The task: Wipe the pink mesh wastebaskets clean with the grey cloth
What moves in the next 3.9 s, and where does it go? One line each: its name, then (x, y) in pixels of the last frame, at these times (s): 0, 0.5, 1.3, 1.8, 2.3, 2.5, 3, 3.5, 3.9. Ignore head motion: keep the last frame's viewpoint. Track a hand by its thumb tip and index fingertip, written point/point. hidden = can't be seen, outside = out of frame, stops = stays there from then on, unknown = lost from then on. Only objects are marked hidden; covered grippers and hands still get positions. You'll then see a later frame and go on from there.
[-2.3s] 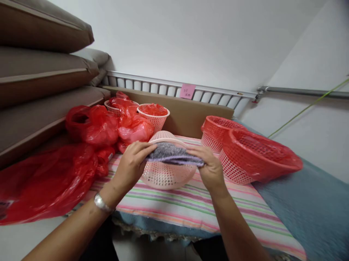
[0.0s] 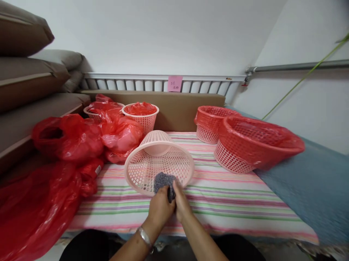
grey cloth with purple trim: (166, 185) (168, 189) (167, 206) (158, 151) (146, 168) (148, 167) (153, 158) (155, 165) (156, 166)
light pink mesh wastebasket: (159, 161) (159, 161) (159, 161) (162, 162) (163, 162) (164, 161) stops
left hand: (172, 198)/(169, 185) (173, 202)/(174, 196) (158, 201)/(156, 194) (142, 175)/(143, 170) (142, 176)/(145, 171) (142, 176)/(145, 170) (143, 177)/(147, 174) (142, 179)/(146, 173) (144, 181)/(148, 175)

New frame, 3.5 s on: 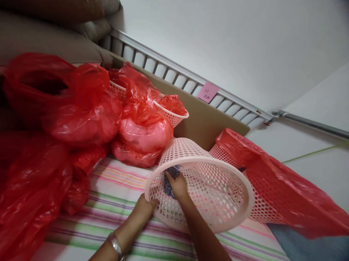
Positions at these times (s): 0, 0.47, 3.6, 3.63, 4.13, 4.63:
grey cloth with purple trim: (171, 181) (168, 181) (174, 205) (172, 206) (173, 198) (175, 192)
light pink mesh wastebasket: (195, 186) (196, 185) (201, 211) (201, 211) (203, 208) (199, 203)
left hand: (158, 200)/(159, 189) (159, 205)/(161, 193) (160, 204)/(166, 196) (160, 205)/(165, 196) (161, 206)/(166, 196) (160, 202)/(163, 189)
right hand: (167, 173)/(170, 171) (167, 164)/(168, 163) (169, 191)/(171, 186) (169, 196)/(171, 190) (173, 186)/(175, 182) (170, 177)/(172, 175)

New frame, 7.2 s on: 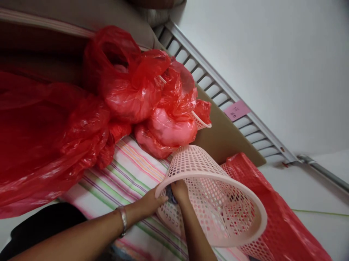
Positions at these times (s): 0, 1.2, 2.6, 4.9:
grey cloth with purple trim: (171, 194) (171, 187) (166, 192) (174, 182)
light pink mesh wastebasket: (206, 196) (205, 192) (202, 190) (206, 195)
left hand: (171, 198)/(174, 185) (170, 190)/(172, 177) (168, 188)/(169, 171) (170, 186)/(170, 172)
right hand: (170, 179)/(171, 178) (171, 170)/(172, 168) (167, 184)/(167, 179) (173, 168)/(173, 168)

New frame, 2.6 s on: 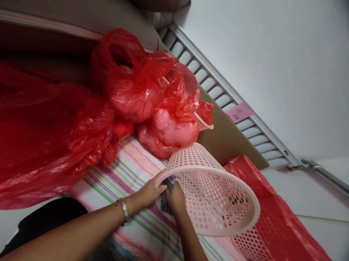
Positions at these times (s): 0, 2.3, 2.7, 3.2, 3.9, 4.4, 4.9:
grey cloth with purple trim: (167, 192) (175, 182) (162, 202) (172, 180) (165, 199) (171, 184) (170, 185)
right hand: (168, 184)/(168, 179) (174, 169)/(175, 169) (164, 203)/(165, 194) (174, 166)/(175, 166) (166, 200)/(167, 193) (173, 169)/(175, 169) (169, 170)/(171, 168)

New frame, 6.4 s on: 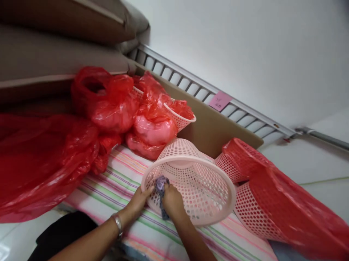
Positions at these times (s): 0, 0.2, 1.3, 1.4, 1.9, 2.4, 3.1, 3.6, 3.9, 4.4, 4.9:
grey cloth with purple trim: (162, 191) (161, 197) (182, 209) (177, 208) (180, 210) (158, 187) (166, 201) (168, 197) (175, 209) (177, 168) (171, 173)
light pink mesh wastebasket: (187, 183) (183, 189) (183, 189) (183, 189) (176, 185) (166, 178) (177, 183) (177, 182) (184, 186) (176, 183) (168, 180)
left hand: (155, 186)/(157, 177) (153, 199)/(150, 185) (185, 218)/(188, 204) (179, 216)/(181, 203) (185, 202)/(175, 199) (175, 197)/(169, 187) (172, 210)/(167, 202) (172, 210)/(162, 203) (174, 225)/(169, 217) (178, 173)/(175, 169) (181, 177)/(174, 173)
right hand: (167, 193)/(164, 186) (167, 201)/(163, 195) (264, 245)/(286, 234) (242, 232)/(254, 217) (205, 215)/(199, 201) (185, 213)/(181, 200) (203, 217)/(198, 201) (200, 217)/(194, 203) (214, 216)/(211, 199) (201, 221)/(193, 206) (196, 216)/(190, 199)

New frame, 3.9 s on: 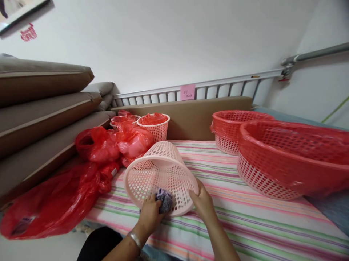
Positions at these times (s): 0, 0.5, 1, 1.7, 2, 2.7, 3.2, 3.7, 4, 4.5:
grey cloth with purple trim: (164, 200) (164, 167) (161, 173) (178, 198) (173, 174) (176, 178) (178, 179) (182, 187) (186, 193) (177, 174)
light pink mesh wastebasket: (162, 178) (160, 179) (154, 179) (163, 177) (161, 177) (158, 175) (163, 174) (159, 173) (162, 177) (162, 178)
left hand: (163, 213)/(161, 209) (165, 171)/(163, 169) (171, 174)/(166, 173) (179, 204)/(174, 202) (175, 174)/(171, 174) (180, 182)/(175, 182) (179, 181)/(176, 181) unknown
right hand: (190, 192)/(191, 180) (185, 202)/(181, 193) (185, 200)/(181, 188) (194, 194)/(190, 185) (195, 196)/(190, 187) (192, 196)/(187, 187) (199, 192)/(195, 185) (195, 194)/(190, 184) (198, 190)/(195, 183) (198, 188)/(195, 184)

